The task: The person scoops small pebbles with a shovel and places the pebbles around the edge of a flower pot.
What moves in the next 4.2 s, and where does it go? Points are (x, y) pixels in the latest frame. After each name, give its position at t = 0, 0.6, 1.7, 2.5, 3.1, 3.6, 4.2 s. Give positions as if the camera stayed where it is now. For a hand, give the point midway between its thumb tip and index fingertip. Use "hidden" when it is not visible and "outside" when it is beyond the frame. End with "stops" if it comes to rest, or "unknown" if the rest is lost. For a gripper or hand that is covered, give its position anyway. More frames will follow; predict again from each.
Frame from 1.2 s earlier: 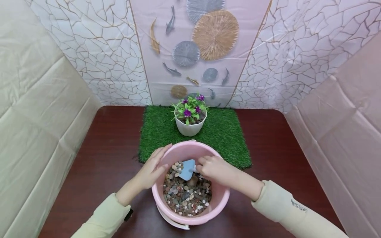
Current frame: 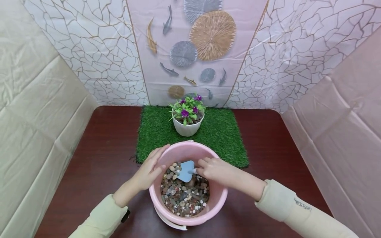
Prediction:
light blue shovel: (189, 171) (187, 172) (185, 173) (184, 173) (189, 169) (196, 162) (208, 150)
scoop of small pebbles: (175, 169) (174, 169) (170, 171) (168, 169) (171, 164) (178, 156) (190, 143)
right hand: (204, 171) (203, 172) (200, 175) (202, 176) (209, 172) (217, 165) (230, 156)

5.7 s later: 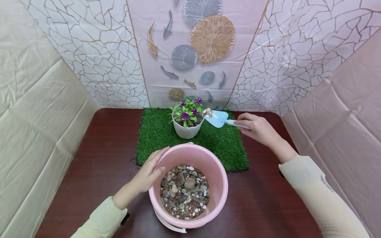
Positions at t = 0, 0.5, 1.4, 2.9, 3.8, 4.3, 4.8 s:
light blue shovel: (223, 120) (223, 112) (213, 112) (207, 107) (208, 105) (209, 102) (216, 98)
right hand: (240, 126) (237, 118) (225, 116) (221, 110) (221, 108) (222, 106) (228, 105)

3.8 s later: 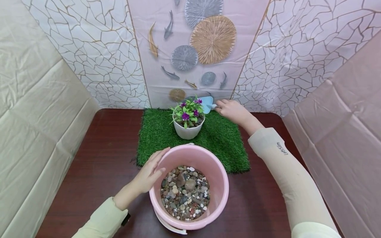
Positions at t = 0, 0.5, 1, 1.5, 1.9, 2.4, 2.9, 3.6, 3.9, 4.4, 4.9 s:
light blue shovel: (208, 105) (210, 103) (217, 99) (230, 92) (222, 102) (199, 131) (196, 156) (192, 184) (190, 184) (189, 179) (190, 178)
right hand: (222, 109) (223, 107) (229, 106) (244, 106) (240, 117) (224, 142) (221, 162) (209, 188) (208, 187) (208, 180) (207, 179)

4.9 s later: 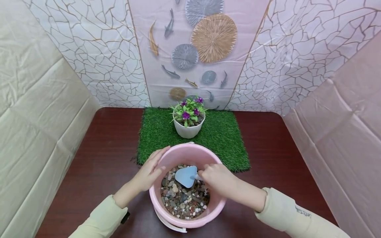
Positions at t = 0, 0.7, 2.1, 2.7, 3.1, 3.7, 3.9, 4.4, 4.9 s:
light blue shovel: (190, 177) (191, 178) (184, 178) (182, 178) (184, 177) (188, 176) (191, 174) (199, 164) (205, 148)
scoop of small pebbles: hidden hidden hidden (167, 177) (168, 175) (170, 175) (172, 172) (179, 159) (187, 141)
right hand: (207, 178) (206, 180) (200, 178) (201, 176) (204, 176) (210, 175) (214, 173) (223, 165) (227, 150)

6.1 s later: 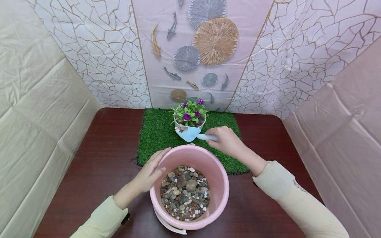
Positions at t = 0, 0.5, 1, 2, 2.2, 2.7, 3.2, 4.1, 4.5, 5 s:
light blue shovel: (194, 135) (192, 133) (192, 130) (189, 124) (188, 124) (189, 124) (188, 124) (190, 132) (199, 150) (197, 171)
right hand: (210, 138) (206, 135) (203, 133) (202, 125) (203, 125) (204, 124) (204, 124) (207, 135) (219, 153) (220, 169)

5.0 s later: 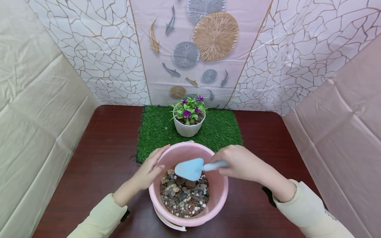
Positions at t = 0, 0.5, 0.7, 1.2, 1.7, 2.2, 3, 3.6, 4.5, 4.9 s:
light blue shovel: (196, 169) (197, 182) (196, 186) (187, 185) (181, 182) (181, 179) (186, 174) (190, 170) (200, 167) (205, 163)
scoop of small pebbles: hidden hidden hidden (173, 187) (167, 184) (167, 180) (169, 175) (172, 170) (182, 166) (187, 161)
right hand: (219, 167) (216, 180) (212, 183) (204, 183) (197, 180) (200, 176) (206, 172) (211, 168) (223, 167) (227, 164)

